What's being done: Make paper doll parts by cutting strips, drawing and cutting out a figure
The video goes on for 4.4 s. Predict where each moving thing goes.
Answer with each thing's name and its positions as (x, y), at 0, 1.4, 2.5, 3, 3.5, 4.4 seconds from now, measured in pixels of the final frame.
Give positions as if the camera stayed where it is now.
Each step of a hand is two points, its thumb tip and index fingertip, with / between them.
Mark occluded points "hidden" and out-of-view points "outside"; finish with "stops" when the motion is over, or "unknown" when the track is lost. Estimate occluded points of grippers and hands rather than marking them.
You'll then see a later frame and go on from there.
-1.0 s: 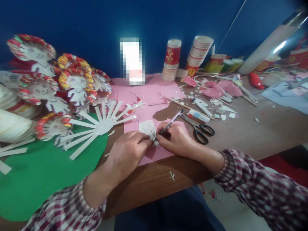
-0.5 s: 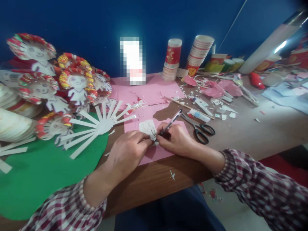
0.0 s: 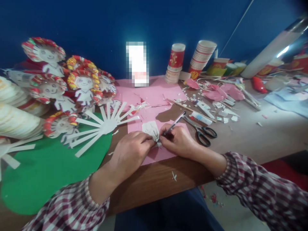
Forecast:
black and clear pen: (172, 126) (190, 134) (182, 145) stops
right hand: (161, 138)/(161, 139) (168, 140)/(167, 139) (165, 146)/(164, 147) stops

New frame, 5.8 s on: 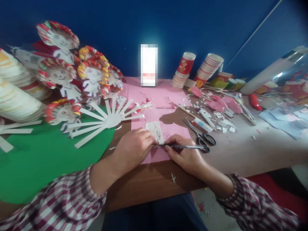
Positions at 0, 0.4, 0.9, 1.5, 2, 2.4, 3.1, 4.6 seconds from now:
black and clear pen: (183, 146) (186, 144) (184, 147) (182, 147) (181, 147) (187, 144) (184, 127) (177, 131)
left hand: (154, 144)/(156, 144) (154, 143)/(154, 143) (151, 140)/(157, 138) (154, 143)/(156, 145) (153, 143)/(156, 144) (153, 143)/(156, 144) (149, 138)/(154, 134) (151, 138)/(156, 132)
right hand: (167, 146)/(166, 147) (168, 145)/(168, 145) (168, 146)/(167, 146) (166, 147)/(165, 147) (165, 147)/(164, 146) (168, 145)/(167, 143) (168, 134)/(167, 133) (161, 138)/(159, 137)

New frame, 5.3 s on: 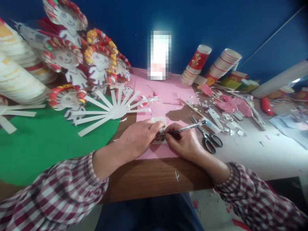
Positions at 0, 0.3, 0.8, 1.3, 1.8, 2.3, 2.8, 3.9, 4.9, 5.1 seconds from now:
left hand: (156, 134)/(161, 130) (156, 133)/(160, 130) (157, 134)/(160, 132) (156, 134)/(160, 130) (155, 133)/(159, 132) (157, 134)/(157, 137) (158, 136)/(160, 137) stops

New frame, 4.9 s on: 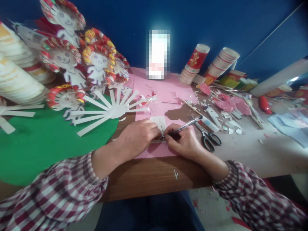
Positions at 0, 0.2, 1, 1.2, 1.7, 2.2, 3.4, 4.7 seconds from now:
left hand: (159, 136)/(159, 138) (159, 137)/(159, 138) (159, 136)/(161, 137) (159, 136)/(159, 138) (155, 132)/(159, 130) stops

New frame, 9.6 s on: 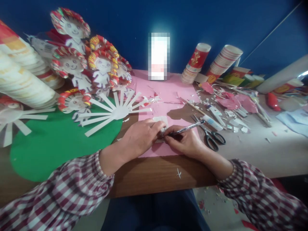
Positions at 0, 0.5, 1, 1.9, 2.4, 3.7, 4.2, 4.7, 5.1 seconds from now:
black and clear pen: (183, 130) (182, 131) (184, 130) (188, 124) (199, 114) (171, 138) stops
right hand: (167, 138)/(163, 137) (166, 138)/(162, 137) (166, 139)/(162, 137) (171, 133)/(170, 134) (189, 113)/(182, 120) (173, 130)/(165, 128) stops

